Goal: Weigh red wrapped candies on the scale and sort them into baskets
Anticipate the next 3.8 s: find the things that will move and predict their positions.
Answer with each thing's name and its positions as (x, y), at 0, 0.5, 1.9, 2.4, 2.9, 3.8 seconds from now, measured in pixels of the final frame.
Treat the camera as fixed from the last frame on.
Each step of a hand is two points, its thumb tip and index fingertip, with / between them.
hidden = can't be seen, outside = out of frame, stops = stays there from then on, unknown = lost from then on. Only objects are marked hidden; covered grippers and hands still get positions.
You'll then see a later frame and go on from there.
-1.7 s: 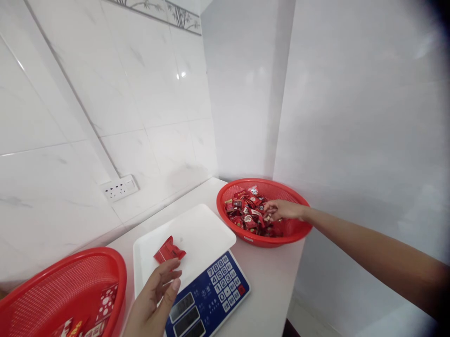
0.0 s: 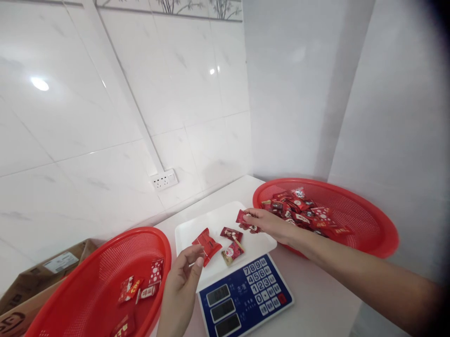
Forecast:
dark red wrapped candy: (245, 220) (241, 216) (228, 224) stops
red candy with black and white print: hidden hidden hidden (306, 218) (305, 206) (248, 231)
right hand: (240, 217)/(239, 221) (239, 223)/(233, 211) (287, 229)/(275, 208) (315, 226)/(303, 220) (303, 211)/(301, 211) (246, 233)/(236, 224)

